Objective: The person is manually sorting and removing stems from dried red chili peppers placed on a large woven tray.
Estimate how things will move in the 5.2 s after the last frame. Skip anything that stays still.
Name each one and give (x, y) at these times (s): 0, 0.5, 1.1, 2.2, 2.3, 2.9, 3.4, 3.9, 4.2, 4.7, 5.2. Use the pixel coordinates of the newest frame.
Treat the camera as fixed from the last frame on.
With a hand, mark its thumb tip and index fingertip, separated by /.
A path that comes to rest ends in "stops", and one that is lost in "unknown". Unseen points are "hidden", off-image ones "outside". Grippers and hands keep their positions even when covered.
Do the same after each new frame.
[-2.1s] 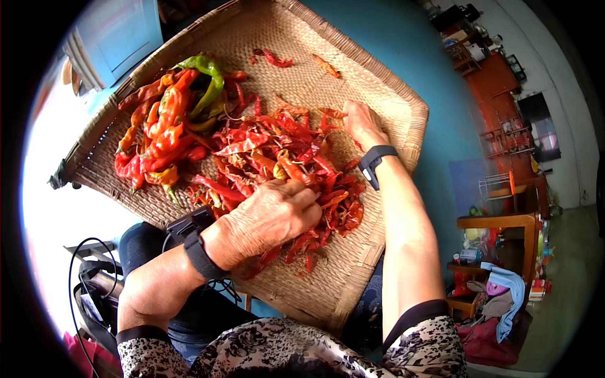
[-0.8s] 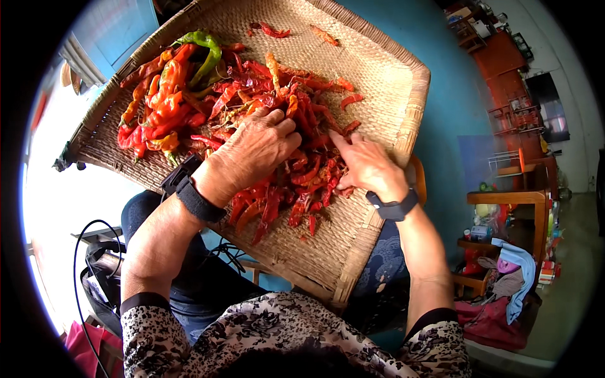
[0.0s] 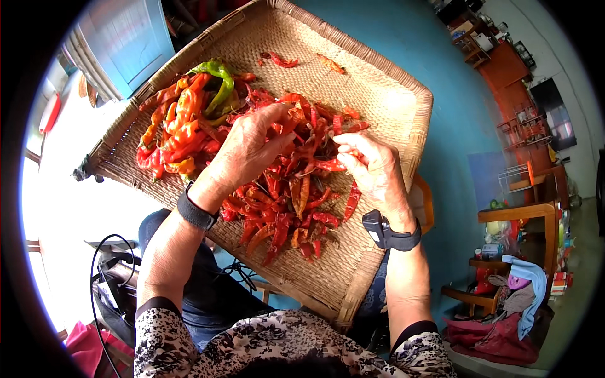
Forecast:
slender red chili: (329, 165) (441, 157) hidden hidden hidden hidden hidden hidden hidden hidden hidden
orange-red dried chili: hidden hidden (347, 176) (448, 153) (454, 163) hidden hidden hidden hidden hidden hidden
broad red chili: hidden hidden hidden (311, 154) (323, 135) (329, 148) (304, 102) (409, 151) (436, 181) hidden hidden
thin orange-red chili: hidden hidden hidden hidden hidden hidden hidden hidden hidden (356, 146) (450, 162)
left hand: (291, 136)/(291, 113) (268, 252)/(295, 247) (310, 173)/(318, 163) (310, 154)/(313, 150) (311, 149)/(311, 146) (325, 165)/(325, 163) (304, 131)/(302, 128) (321, 164)/(322, 151) (304, 170)/(304, 158) (313, 199)/(333, 186) (285, 158)/(299, 139)
right hand: (341, 159)/(335, 137) (456, 155)/(460, 148) (354, 182)/(353, 162) (448, 154)/(447, 152) (453, 165)/(454, 164) (335, 168)/(341, 164) (440, 166)/(450, 155) (414, 147)/(415, 151) (444, 171)/(452, 173) (348, 156)/(355, 165) (446, 173)/(451, 174)

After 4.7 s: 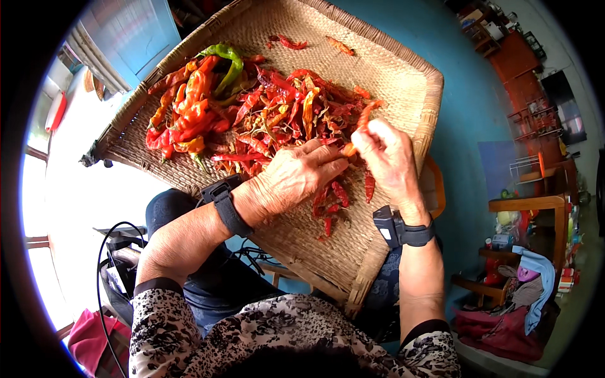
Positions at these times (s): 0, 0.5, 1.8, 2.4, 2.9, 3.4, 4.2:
thin orange-red chili: (363, 123) (459, 143) hidden hidden hidden hidden hidden
yellow-orange chili: (308, 111) (308, 111) (376, 125) hidden hidden hidden hidden
long dark red chili: (370, 185) (370, 185) (370, 185) (370, 185) (370, 185) (381, 185) (445, 156)
left hand: (321, 178)/(341, 164) (292, 138)/(306, 119) (322, 166)/(360, 154) (318, 174)/(333, 167) (295, 147)/(301, 141) (315, 178)/(338, 162) (323, 143)/(324, 132)
right hand: (356, 132)/(362, 142) (456, 154)/(461, 155) (373, 130)/(375, 128) (379, 170)/(381, 153) (356, 162)/(354, 148) (369, 158)/(367, 129) (449, 141)/(449, 127)

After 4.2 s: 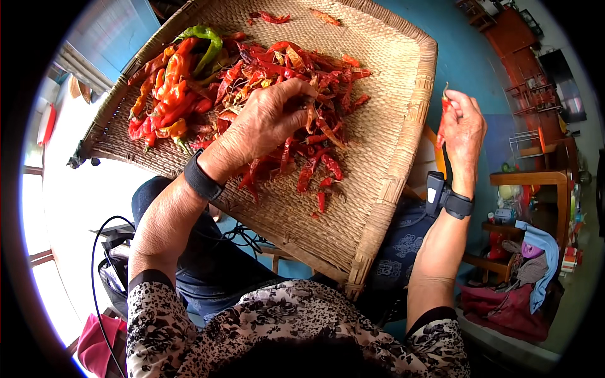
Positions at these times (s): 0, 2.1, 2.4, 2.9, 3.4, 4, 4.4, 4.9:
dried red chili: hidden hidden (303, 99) (396, 93) hidden hidden hidden hidden
smooth orange-red chili: hidden hidden hidden hidden (324, 108) (417, 90) hidden hidden
long bright red chili: hidden hidden hidden hidden hidden hidden (314, 103) (353, 97)
left hand: (309, 112)/(310, 101) (263, 70)/(262, 52) (292, 95)/(294, 86) (300, 96)/(305, 80) (304, 101)/(305, 98) (298, 112)/(297, 98) (296, 110)/(294, 105) (315, 123)/(317, 110)
right hand: (447, 107)/(445, 92) (446, 119)/(451, 115) (390, 110)/(394, 93) (390, 99)/(394, 92) (395, 109)/(401, 90) (428, 96)/(428, 95) (427, 106)/(433, 95) (358, 96)/(360, 98)

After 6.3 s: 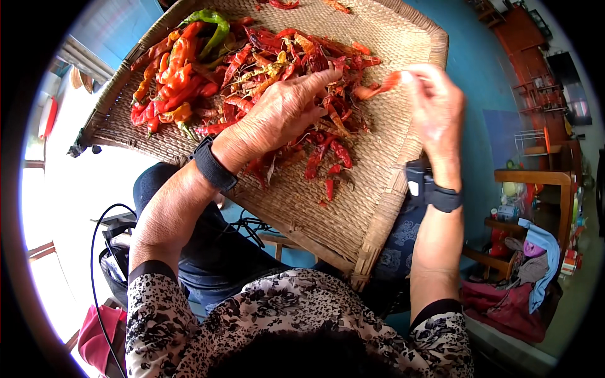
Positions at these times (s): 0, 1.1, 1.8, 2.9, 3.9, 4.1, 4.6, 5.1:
pale tan chili: hidden (337, 78) (359, 101) hidden hidden hidden hidden hidden
orange-red chili with stem: hidden hidden hidden hidden (330, 95) (334, 100) (461, 95) hidden
left hand: (323, 112)/(339, 72) (314, 96)/(311, 89) (338, 125)/(338, 118) (321, 137)/(340, 119) (322, 97)/(331, 72) (328, 104)/(334, 83) (316, 94)/(316, 75) (318, 94)/(319, 80)
right hand: (405, 75)/(406, 74) (372, 122)/(367, 116) (367, 105)/(371, 102) (359, 102)/(353, 79) (398, 99)/(402, 70) (339, 106)/(342, 92) (475, 89)/(478, 83) (402, 90)/(406, 74)

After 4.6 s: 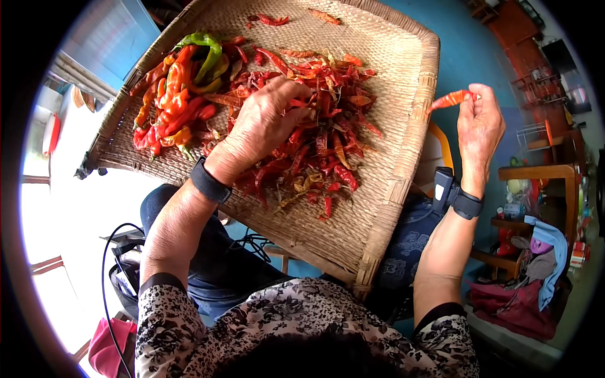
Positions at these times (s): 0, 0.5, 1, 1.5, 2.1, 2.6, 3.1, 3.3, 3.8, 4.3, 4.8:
dried red chili with stem: hidden hidden (328, 109) (454, 101) hidden hidden hidden hidden hidden hidden hidden
left hand: (307, 112)/(306, 93) (308, 112)/(309, 99) (312, 113)/(321, 99) (308, 110)/(314, 101) (301, 109)/(307, 97) (323, 116)/(331, 110) (336, 98)/(333, 87) (340, 108)/(337, 98) (341, 110)/(340, 98) (308, 109)/(316, 100) (299, 96)/(300, 88)
right hand: (466, 91)/(468, 85) (391, 101)/(394, 84) (338, 117)/(341, 107) (448, 99)/(450, 98) (327, 121)/(340, 129) (355, 127)/(359, 128) (465, 121)/(465, 118) (411, 112)/(408, 96) (410, 99)/(409, 96) (424, 115)/(430, 104) (344, 129)/(351, 127)

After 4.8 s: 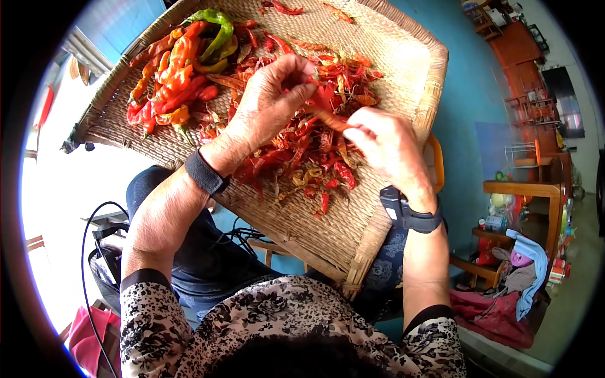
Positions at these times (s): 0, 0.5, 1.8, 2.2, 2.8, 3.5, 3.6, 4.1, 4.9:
slender red chili: hidden hidden (347, 95) (462, 111) hidden hidden hidden hidden hidden
wrinkled red chili: hidden hidden hidden hidden hidden hidden hidden (356, 113) (464, 115)
left hand: (311, 88)/(313, 79) (315, 93)/(317, 86) (327, 113)/(322, 106) (292, 77)/(290, 68) (307, 109)/(311, 102) (309, 103)/(314, 96) (309, 102)/(315, 95) (332, 116)/(333, 107) (270, 83)/(270, 77)
right hand: (351, 126)/(358, 125) (432, 124)/(440, 114) (342, 103)/(346, 96) (470, 110)/(469, 115) (364, 116)/(367, 95) (446, 96)/(441, 97) (446, 103)/(446, 103) (344, 115)/(346, 103) (411, 108)/(418, 90)

